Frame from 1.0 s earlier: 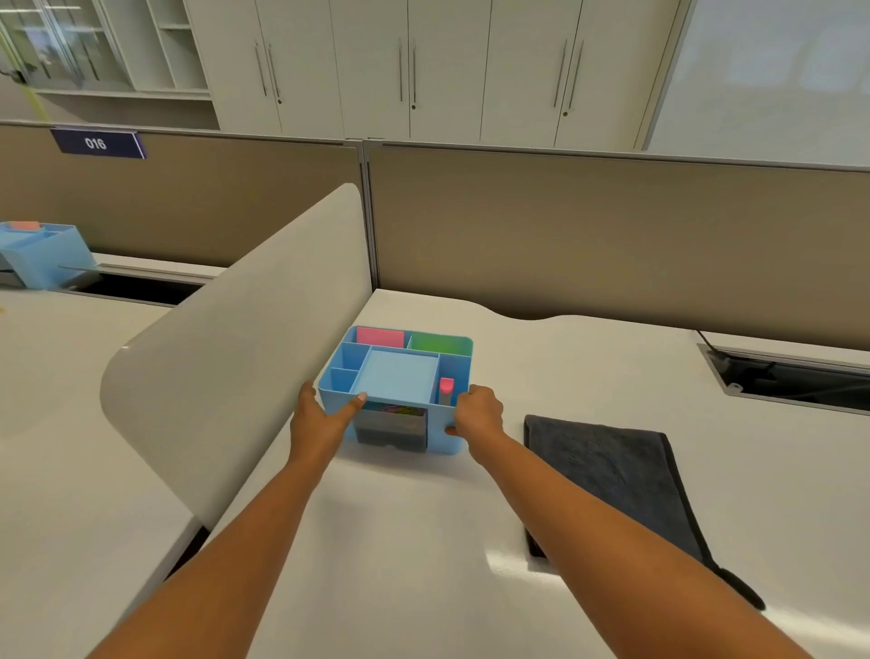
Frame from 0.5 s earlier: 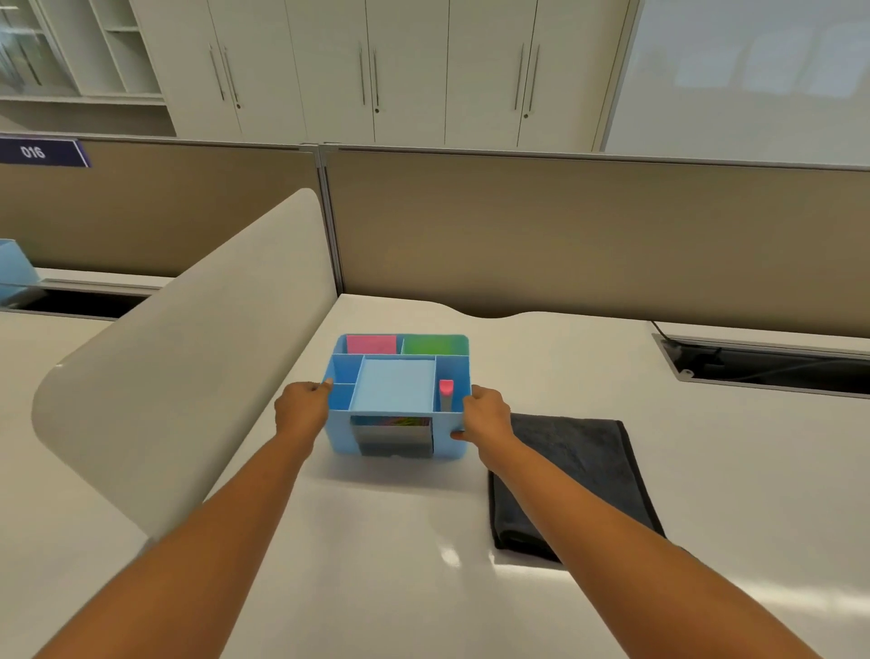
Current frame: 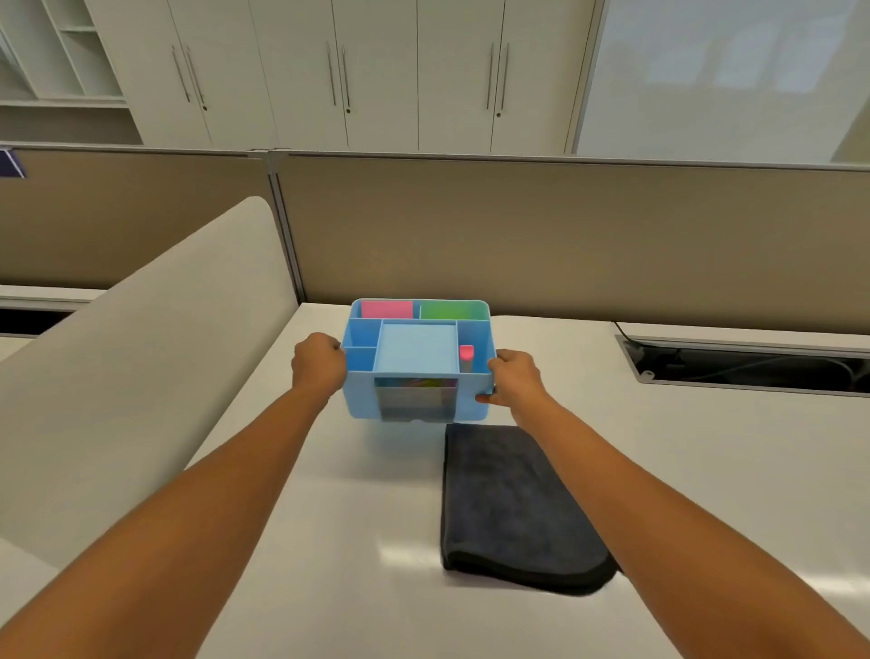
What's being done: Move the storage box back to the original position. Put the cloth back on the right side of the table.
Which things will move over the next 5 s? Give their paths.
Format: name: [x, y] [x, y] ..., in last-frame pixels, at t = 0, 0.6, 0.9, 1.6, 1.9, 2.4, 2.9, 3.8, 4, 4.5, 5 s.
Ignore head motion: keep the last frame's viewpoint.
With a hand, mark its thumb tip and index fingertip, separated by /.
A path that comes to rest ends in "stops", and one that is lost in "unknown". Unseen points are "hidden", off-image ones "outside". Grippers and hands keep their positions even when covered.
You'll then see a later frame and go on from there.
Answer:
blue compartment storage box: [417, 359] [543, 338] [562, 341] [569, 339] [570, 340] [572, 338] [581, 336] stops
left hand: [345, 347]/[343, 357] [488, 323]/[478, 331] [509, 326]/[498, 331] [518, 325]/[508, 329] [517, 324]/[508, 332] [525, 331]/[510, 332] [535, 328]/[521, 331] [510, 411]/[489, 392] [493, 437]/[473, 411] [480, 488]/[456, 458] [482, 497]/[456, 461]
right hand: [484, 363]/[488, 358] [607, 336]/[608, 332] [625, 337]/[628, 333] [633, 333]/[630, 336] [642, 334]/[631, 342] [637, 333]/[630, 339] [647, 332]/[640, 338] [603, 406]/[616, 396] [583, 436]/[596, 421] [568, 493]/[585, 473] [570, 502]/[588, 476]

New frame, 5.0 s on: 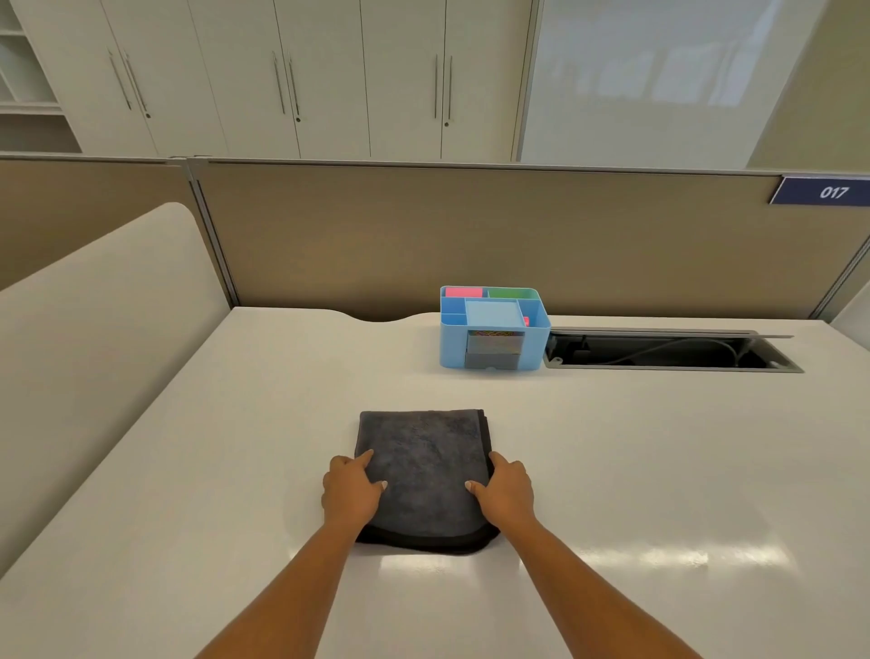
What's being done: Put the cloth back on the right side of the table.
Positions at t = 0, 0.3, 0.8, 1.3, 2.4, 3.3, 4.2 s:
dark gray folded cloth: [424, 478] [424, 479] [432, 485] [497, 474] [856, 382] [844, 429] [862, 429]
left hand: [385, 476]/[365, 446] [385, 479]/[363, 446] [391, 491]/[376, 462] [457, 479]/[442, 438] outside/[836, 338] outside/[830, 387] outside/[807, 357]
right hand: [465, 475]/[487, 452] [466, 475]/[478, 459] [483, 477]/[487, 450] [559, 477]/[565, 443] outside outside outside

